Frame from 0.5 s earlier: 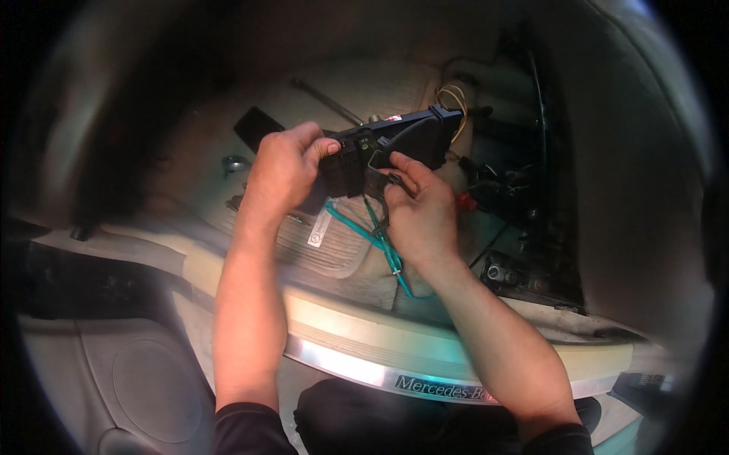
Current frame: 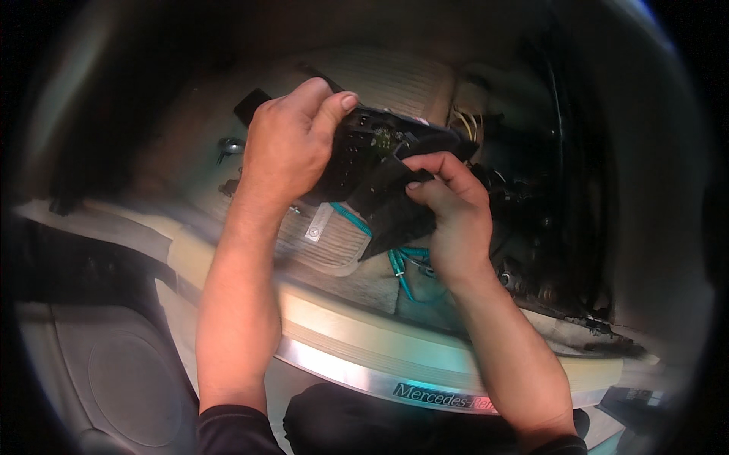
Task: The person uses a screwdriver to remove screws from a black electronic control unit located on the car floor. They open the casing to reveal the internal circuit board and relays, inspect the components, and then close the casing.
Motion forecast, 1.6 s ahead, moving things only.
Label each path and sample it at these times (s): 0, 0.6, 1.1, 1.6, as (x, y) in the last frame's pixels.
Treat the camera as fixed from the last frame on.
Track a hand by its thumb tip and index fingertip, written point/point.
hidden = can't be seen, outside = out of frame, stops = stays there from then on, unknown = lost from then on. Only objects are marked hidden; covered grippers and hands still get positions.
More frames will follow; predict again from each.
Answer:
black electronic control unit: (382, 162) (388, 183) (419, 159) (426, 156)
left hand: (354, 98)/(325, 116) (378, 108)/(341, 122) (383, 172)/(363, 148) (398, 153)/(373, 142)
right hand: (416, 188)/(405, 166) (435, 223)/(430, 195) (414, 202)/(415, 193) (401, 178)/(425, 198)

